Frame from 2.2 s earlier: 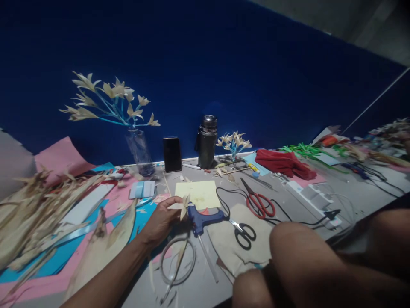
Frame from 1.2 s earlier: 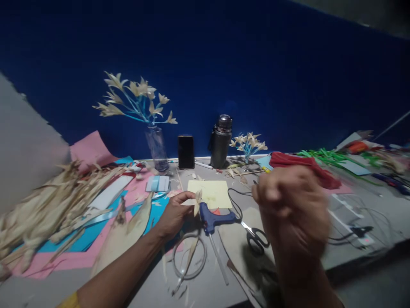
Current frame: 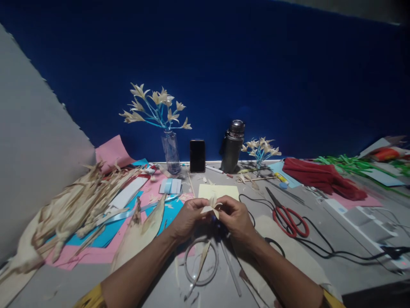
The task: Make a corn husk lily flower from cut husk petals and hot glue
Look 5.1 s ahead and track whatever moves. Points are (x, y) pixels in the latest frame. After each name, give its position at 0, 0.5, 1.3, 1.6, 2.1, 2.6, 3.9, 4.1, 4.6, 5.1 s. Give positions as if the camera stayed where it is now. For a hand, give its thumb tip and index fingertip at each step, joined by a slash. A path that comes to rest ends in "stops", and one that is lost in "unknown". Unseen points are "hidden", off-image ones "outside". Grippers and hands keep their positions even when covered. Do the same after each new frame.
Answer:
corn husk lily flower: (213, 208) (212, 209) (211, 217) (211, 225) (211, 218) (213, 210) (213, 204) (213, 204) (213, 207) (213, 209)
left hand: (216, 211)/(211, 212) (214, 211)/(211, 211) (213, 219)/(208, 216) (212, 225)/(208, 220) (214, 221)/(211, 219) (214, 219)/(211, 217) (216, 206)/(210, 212) (217, 209)/(211, 213) stops
right hand: (215, 212)/(214, 209) (215, 212)/(216, 214) (215, 217)/(212, 221) (212, 223)/(210, 227) (215, 219)/(218, 222) (217, 215)/(217, 216) (219, 208)/(220, 210) (221, 209)/(218, 213) (220, 208)/(219, 214) (221, 211)/(216, 215)

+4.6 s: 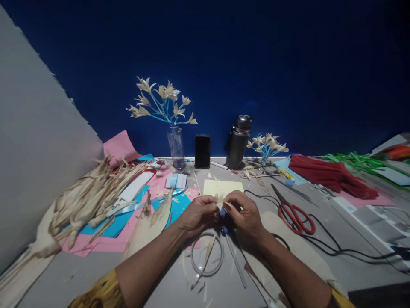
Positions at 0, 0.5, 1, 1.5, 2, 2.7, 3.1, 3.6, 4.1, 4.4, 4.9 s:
corn husk lily flower: (219, 202) (219, 204) (218, 208) (218, 212) (221, 205) (221, 202) (221, 212) (222, 209) (219, 199) (222, 202) (223, 203)
left hand: (222, 206)/(218, 208) (222, 207)/(219, 207) (222, 208)/(220, 207) (219, 212)/(221, 208) (221, 204)/(218, 207) (222, 205)/(220, 209) (225, 216)/(218, 216) (225, 216)/(220, 213) (218, 202)/(215, 203) (219, 206)/(219, 206) (222, 207)/(219, 205)
right hand: (226, 203)/(225, 209) (227, 206)/(222, 210) (229, 211)/(221, 211) (229, 216)/(221, 215) (225, 208)/(224, 213) (225, 205)/(227, 212) (227, 211)/(225, 215) (227, 210)/(227, 213) (233, 206)/(228, 207) (232, 202)/(228, 199) (230, 200)/(232, 208)

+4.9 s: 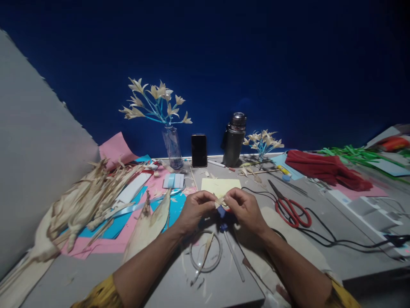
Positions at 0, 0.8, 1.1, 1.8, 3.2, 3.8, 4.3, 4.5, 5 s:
corn husk lily flower: (220, 201) (218, 205) (217, 206) (213, 203) (218, 207) (217, 212) stops
left hand: (219, 205)/(215, 203) (216, 208)/(212, 205) (215, 204)/(211, 203) (215, 201)/(210, 199) (217, 206)/(214, 202) (218, 212)/(217, 207) stops
right hand: (226, 197)/(228, 205) (221, 202)/(224, 208) (221, 203)/(225, 208) (219, 204)/(221, 210) (223, 204)/(224, 207) (223, 209)/(218, 212) (225, 211)/(217, 213) (227, 212)/(220, 215) (225, 212)/(221, 213)

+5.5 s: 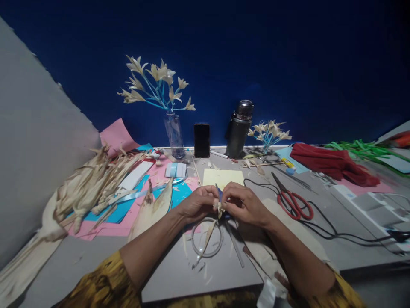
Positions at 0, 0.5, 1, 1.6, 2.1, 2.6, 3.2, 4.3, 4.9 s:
corn husk lily flower: (218, 206) (220, 204) (217, 200) (219, 202) (218, 203) (215, 194) (219, 191) (213, 188) (214, 191)
left hand: (221, 204)/(217, 198) (219, 205)/(215, 199) (218, 202)/(215, 199) (221, 203)/(215, 198) (220, 202)/(214, 199) (218, 202)/(214, 195) (218, 200)/(215, 189) (211, 198)/(212, 188) (213, 199)/(213, 189)
right hand: (224, 204)/(224, 208) (223, 193)/(226, 203) (223, 197)/(222, 199) (224, 199)/(225, 204) (223, 191)/(226, 205) (221, 197)/(220, 199) (222, 199)/(220, 196) unknown

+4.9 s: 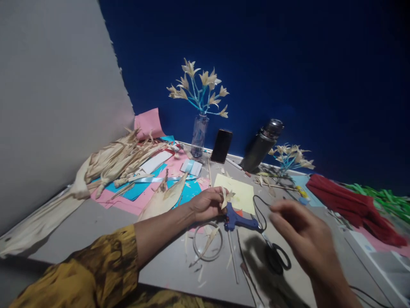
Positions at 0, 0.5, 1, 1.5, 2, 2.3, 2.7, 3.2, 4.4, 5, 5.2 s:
corn husk lily flower: (226, 198) (228, 204) (229, 208) (229, 206) (227, 201) (226, 196) (225, 193) (228, 197) (231, 194) (232, 204) (232, 206)
left hand: (224, 205)/(226, 196) (228, 208)/(230, 200) (231, 209)/(227, 200) (231, 211)/(231, 202) (227, 208)/(230, 198) (223, 204)/(225, 195) (222, 201)/(217, 198) (226, 204)/(223, 197) (232, 205)/(228, 204) (229, 209)/(228, 206) (228, 210)/(228, 207)
right hand: (279, 236)/(275, 225) (233, 202)/(238, 199) (237, 211)/(242, 208) (234, 204)/(238, 202) (236, 200)/(237, 201) (239, 195)/(240, 195) (234, 198)/(234, 201) (230, 207)/(232, 203) (234, 204)/(234, 203) (232, 207)/(233, 207) (231, 209)/(232, 208)

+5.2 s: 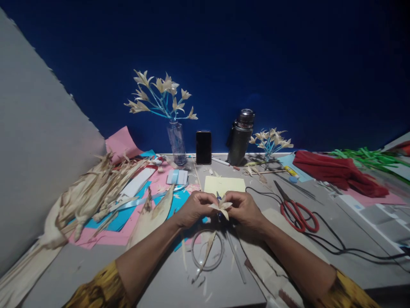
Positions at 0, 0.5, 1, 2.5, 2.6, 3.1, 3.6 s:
corn husk lily flower: (222, 207) (224, 204) (221, 204) (206, 187) (205, 189) (205, 185) (175, 162)
left hand: (219, 213)/(218, 209) (220, 210)/(218, 208) (221, 211)/(216, 208) (214, 192)/(209, 194) (213, 191)/(210, 193) (215, 191)/(212, 193) (188, 170)/(181, 172)
right hand: (222, 210)/(222, 209) (220, 211)/(226, 207) (221, 211)/(224, 209) (223, 204)/(220, 205) (223, 204)/(221, 205) (222, 207)/(219, 208) (231, 190)/(232, 195)

